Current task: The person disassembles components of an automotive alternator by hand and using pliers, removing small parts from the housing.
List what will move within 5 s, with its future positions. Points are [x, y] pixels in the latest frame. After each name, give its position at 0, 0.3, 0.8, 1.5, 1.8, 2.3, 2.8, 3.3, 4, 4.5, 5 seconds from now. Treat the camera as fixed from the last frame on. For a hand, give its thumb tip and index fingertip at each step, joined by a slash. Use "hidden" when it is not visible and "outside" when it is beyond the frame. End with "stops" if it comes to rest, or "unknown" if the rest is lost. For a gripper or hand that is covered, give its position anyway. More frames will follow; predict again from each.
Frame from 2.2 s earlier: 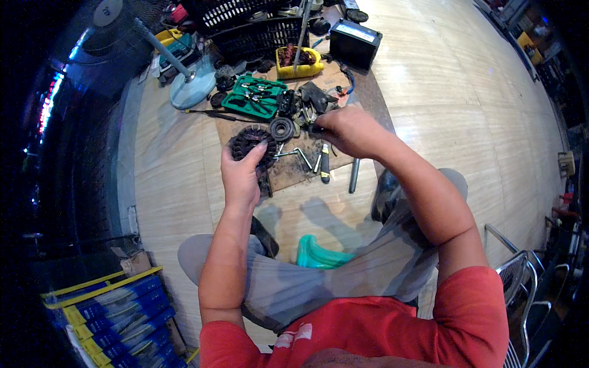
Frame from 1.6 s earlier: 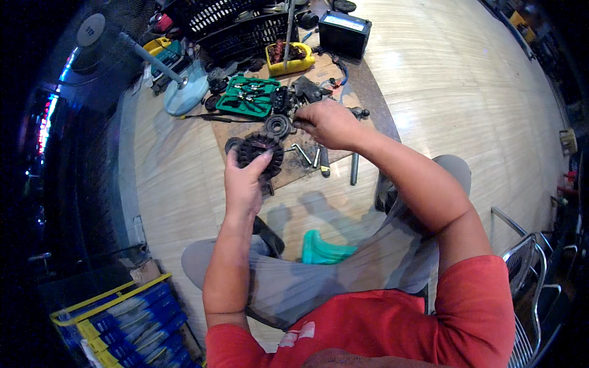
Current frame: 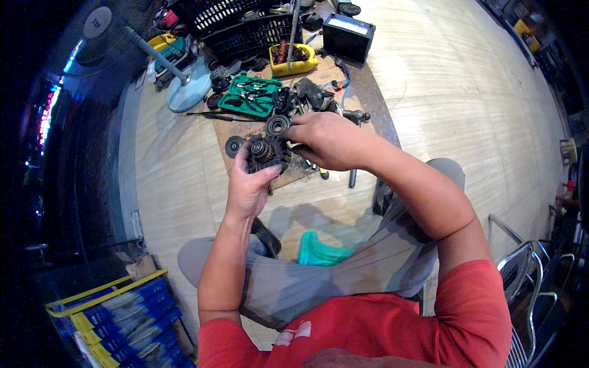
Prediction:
black finned alternator rotor: [267, 154] [258, 152] [244, 149] [226, 149] [217, 157] [238, 172] [241, 168] [232, 174] [266, 176] [281, 185] [268, 176]
left hand: [275, 167]/[262, 138] [266, 158]/[253, 136] [253, 154]/[236, 136] [227, 155]/[219, 134] [216, 166]/[214, 140] [244, 172]/[230, 156] [240, 167]/[235, 150] [230, 173]/[223, 158] [274, 186]/[258, 157] [287, 198]/[271, 162] [277, 184]/[261, 160]
right hand: [301, 152]/[294, 140] [292, 158]/[295, 149] [286, 156]/[292, 147] [286, 139]/[292, 133] [300, 133]/[307, 129] [370, 115]/[374, 113] [385, 102]/[385, 101] [391, 88]/[393, 88] [307, 176]/[290, 148] [303, 173]/[303, 166] [315, 159]/[314, 152]

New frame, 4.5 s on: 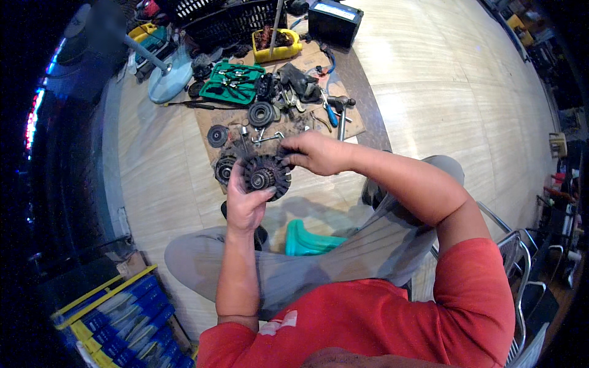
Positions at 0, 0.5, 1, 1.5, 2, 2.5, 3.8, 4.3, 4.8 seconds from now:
black finned alternator rotor: [265, 177] [251, 167] [224, 168] [219, 167] [253, 171] [238, 171] [259, 170] [219, 165] [258, 169]
left hand: [271, 191]/[254, 153] [261, 176]/[243, 151] [222, 172]/[216, 153] [216, 171]/[209, 154] [260, 178]/[246, 151] [241, 177]/[232, 154] [268, 178]/[248, 152] [215, 170]/[206, 155] [263, 175]/[250, 152]
right hand: [287, 163]/[287, 156] [299, 149]/[299, 141] [307, 137]/[311, 134] [338, 104]/[343, 104] [302, 158]/[288, 130] [303, 151]/[308, 145] [304, 153]/[302, 149] [325, 121]/[332, 119] [322, 172]/[303, 145]

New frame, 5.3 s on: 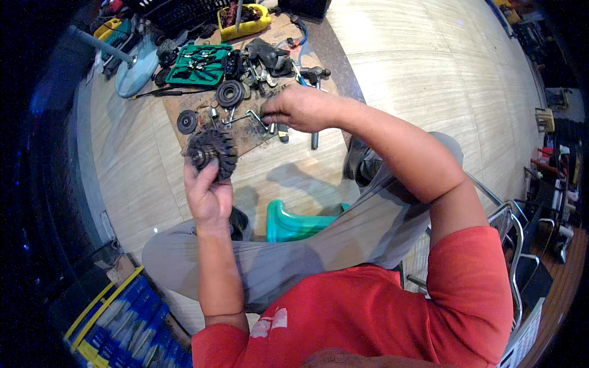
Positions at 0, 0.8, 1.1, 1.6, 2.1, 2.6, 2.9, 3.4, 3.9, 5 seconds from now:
black finned alternator rotor: [212, 155] [231, 162] [242, 162] [206, 154] [182, 156] [220, 156] [237, 158] [210, 156] [247, 163] [195, 157]
left hand: [210, 165]/[201, 138] [238, 178]/[217, 137] [254, 176]/[231, 139] [215, 157]/[199, 141] [180, 160]/[169, 146] [225, 163]/[208, 141] [245, 166]/[223, 138] [217, 168]/[199, 139] [257, 177]/[234, 139] [199, 164]/[184, 143]
right hand: [267, 122]/[270, 119] [279, 132]/[267, 119] [269, 142]/[262, 135] [271, 141]/[281, 134] [285, 96]/[294, 94] [294, 141]/[275, 111] [260, 150]/[253, 149] [274, 118]/[279, 113] [269, 145]/[259, 135] [300, 97]/[298, 93]

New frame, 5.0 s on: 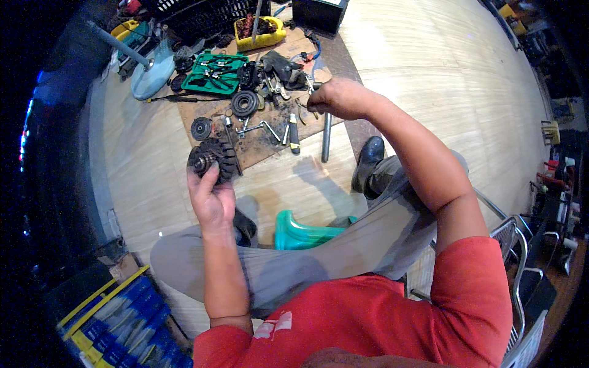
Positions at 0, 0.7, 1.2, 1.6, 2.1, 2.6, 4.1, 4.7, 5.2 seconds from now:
black finned alternator rotor: [213, 161] [243, 164] [215, 162] [221, 162] [258, 169] [239, 162] [232, 161] [226, 161] [260, 170]
left hand: [215, 168]/[202, 147] [245, 172]/[231, 145] [212, 171]/[204, 148] [227, 171]/[214, 145] [266, 181]/[246, 147] [249, 168]/[230, 146] [237, 169]/[224, 144] [233, 170]/[219, 144] [268, 183]/[248, 147]
right hand: [314, 111]/[313, 107] [283, 147]/[286, 144] [304, 124]/[309, 118] [325, 118]/[333, 110] [279, 167]/[269, 158] [287, 142]/[284, 138] [290, 154]/[294, 149] [308, 139]/[307, 126] [282, 162]/[273, 156]

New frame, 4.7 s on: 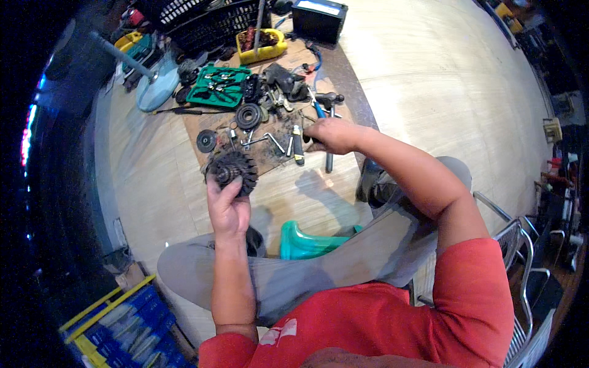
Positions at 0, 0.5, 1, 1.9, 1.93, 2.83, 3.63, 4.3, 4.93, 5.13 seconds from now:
black finned alternator rotor: [231, 174] [263, 182] [231, 171] [227, 175] [230, 175] [237, 175] [260, 180] [267, 182] [220, 172] [229, 173]
left hand: [238, 182]/[224, 157] [272, 194]/[252, 160] [243, 177]/[224, 157] [230, 180]/[217, 159] [235, 181]/[221, 158] [238, 187]/[230, 158] [263, 191]/[250, 156] [276, 194]/[258, 160] [227, 177]/[214, 157] [233, 181]/[220, 156]
right hand: [310, 150]/[309, 138] [286, 173]/[277, 168] [297, 161]/[297, 157] [318, 149]/[311, 131] [317, 155]/[306, 133] [302, 145]/[300, 141] [285, 180]/[265, 161] [288, 159]/[287, 153] [303, 151]/[306, 144] [310, 130]/[313, 124]

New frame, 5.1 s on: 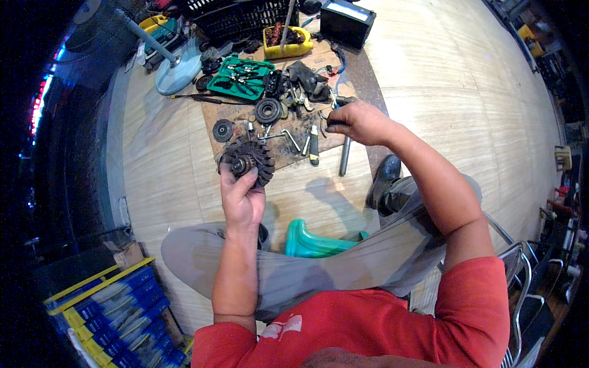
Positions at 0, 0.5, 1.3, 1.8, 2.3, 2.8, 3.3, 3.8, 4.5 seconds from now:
black finned alternator rotor: [248, 164] [256, 168] [278, 174] [250, 163] [242, 164] [230, 163] [265, 170] [279, 177] [241, 160]
left hand: [251, 172]/[240, 146] [268, 180]/[245, 147] [289, 187]/[269, 153] [261, 171]/[242, 147] [236, 173]/[231, 148] [218, 171]/[213, 151] [270, 182]/[255, 150] [288, 190]/[269, 153] [247, 168]/[235, 146]
right hand: [332, 131]/[336, 126] [340, 143]/[331, 120] [306, 154]/[300, 149] [320, 160]/[324, 155] [322, 140]/[331, 135] [345, 125]/[349, 124] [330, 166]/[308, 128] [302, 155]/[291, 151] [327, 154]/[331, 150]

